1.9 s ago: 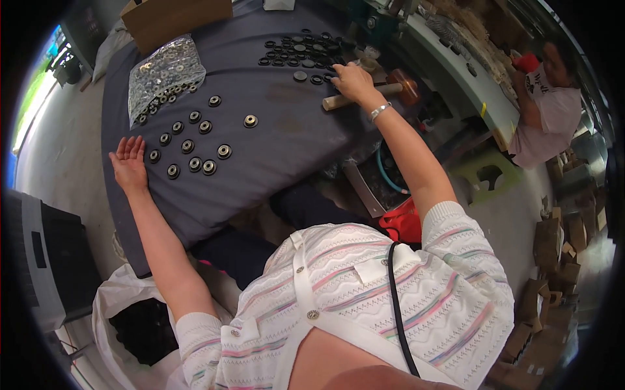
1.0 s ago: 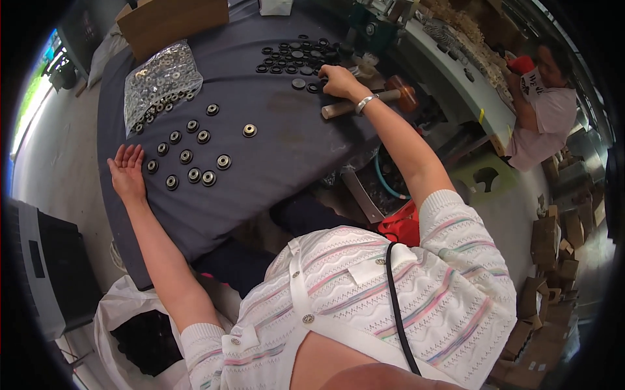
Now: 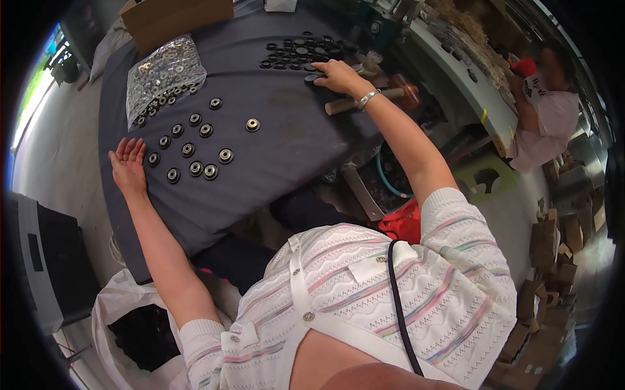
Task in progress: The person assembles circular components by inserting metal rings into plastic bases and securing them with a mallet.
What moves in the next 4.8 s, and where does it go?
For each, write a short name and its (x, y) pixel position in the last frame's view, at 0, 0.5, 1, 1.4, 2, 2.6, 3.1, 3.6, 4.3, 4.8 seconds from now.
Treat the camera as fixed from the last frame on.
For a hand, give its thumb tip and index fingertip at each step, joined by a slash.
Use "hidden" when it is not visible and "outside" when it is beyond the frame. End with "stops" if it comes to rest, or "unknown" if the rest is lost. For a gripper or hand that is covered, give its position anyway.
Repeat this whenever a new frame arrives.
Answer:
left hand: (111, 151)/(127, 138) (110, 150)/(127, 138) (180, 109)/(211, 97) (276, 95)/(299, 94) (272, 96)/(295, 96) (273, 96)/(295, 97) (269, 97)/(293, 94) (271, 97)/(295, 95) (271, 98)/(294, 97) (277, 97)/(294, 97)
right hand: (319, 81)/(314, 66) (321, 86)/(307, 77) (324, 85)/(309, 75) (322, 86)/(311, 77) (313, 96)/(306, 81) (299, 94)/(292, 83) (316, 90)/(315, 76) (334, 97)/(330, 79) (300, 92)/(292, 82) (289, 58)/(285, 50)

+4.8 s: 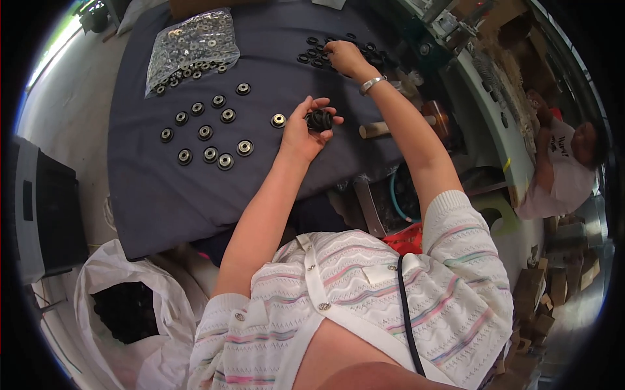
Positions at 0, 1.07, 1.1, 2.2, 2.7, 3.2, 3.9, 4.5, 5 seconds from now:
handful of black plastic caps: (318, 120) (320, 120) (320, 120) (318, 120) (310, 117) (313, 121) (314, 121) (308, 125) (240, 144)
left hand: (306, 98)/(324, 101) (310, 98)/(327, 103) (310, 98)/(326, 103) (304, 98)/(326, 101) (289, 96)/(311, 92) (298, 97)/(320, 97) (301, 98)/(321, 97) (290, 102)/(308, 99) (212, 125)/(233, 111)
right hand: (325, 58)/(322, 48) (316, 69)/(311, 61) (316, 68)/(311, 60) (300, 65)/(296, 57) (309, 106)/(305, 86) (348, 76)/(348, 69) (336, 77)/(334, 66) (308, 121)/(298, 103) (297, 104)/(292, 91)

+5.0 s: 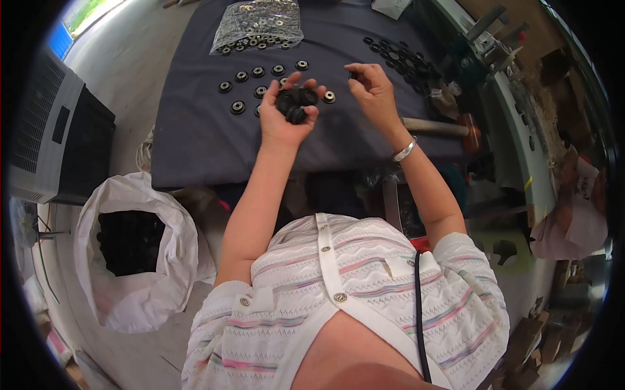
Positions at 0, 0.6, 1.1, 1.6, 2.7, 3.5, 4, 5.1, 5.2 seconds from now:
handful of black plastic caps: (295, 103) (183, 83) (184, 86) (193, 86) (190, 83) (203, 81) (196, 84) stops
black plastic cap: (353, 75) (351, 114) (350, 115) (256, 74) (221, 85) (202, 84) stops
black plastic cap: hidden hidden hidden hidden hidden hidden (234, 93) (241, 71) (241, 74)
left hand: (274, 82)/(296, 74) (165, 79)/(179, 62) (168, 83)/(182, 68) (176, 81)/(189, 67) (170, 82)/(182, 68) (186, 69)/(196, 65) (178, 78)/(193, 67) stops
right hand: (352, 82)/(349, 70) (356, 123)/(352, 109) (356, 125)/(350, 109) (267, 81)/(255, 69) (230, 89)/(223, 82) (191, 67)/(190, 64) (242, 92)/(237, 89) (249, 75)/(241, 68) (246, 77)/(245, 70)

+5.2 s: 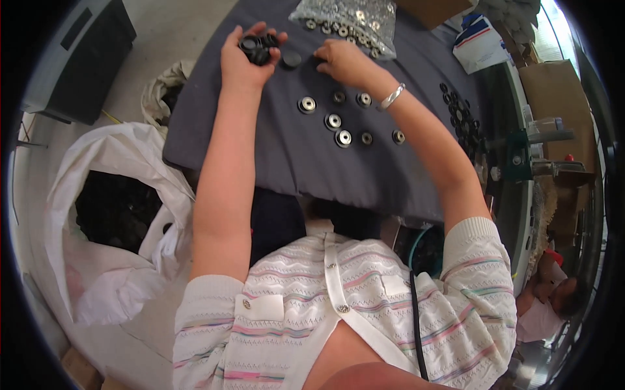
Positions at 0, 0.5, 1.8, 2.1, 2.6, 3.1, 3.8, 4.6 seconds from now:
handful of black plastic caps: (258, 48) (269, 52) (262, 48) (264, 48) (269, 51) (274, 52) (266, 51) (265, 51)
black plastic cap: hidden hidden hidden hidden hidden (297, 47) (319, 83) (344, 72)
left hand: (240, 30)/(263, 26) (254, 26)/(272, 25) (248, 25)/(270, 25) (244, 27)/(267, 27) (251, 30)/(278, 30) (263, 30)/(283, 32) (254, 31)/(277, 32) (254, 30)/(278, 31)
right hand: (320, 67)/(321, 59) (268, 46)/(266, 35) (317, 112)/(302, 96) (314, 113)/(303, 97) (298, 65)/(295, 47) (294, 54)/(293, 43) (324, 92)/(315, 74) (346, 78)/(338, 66)

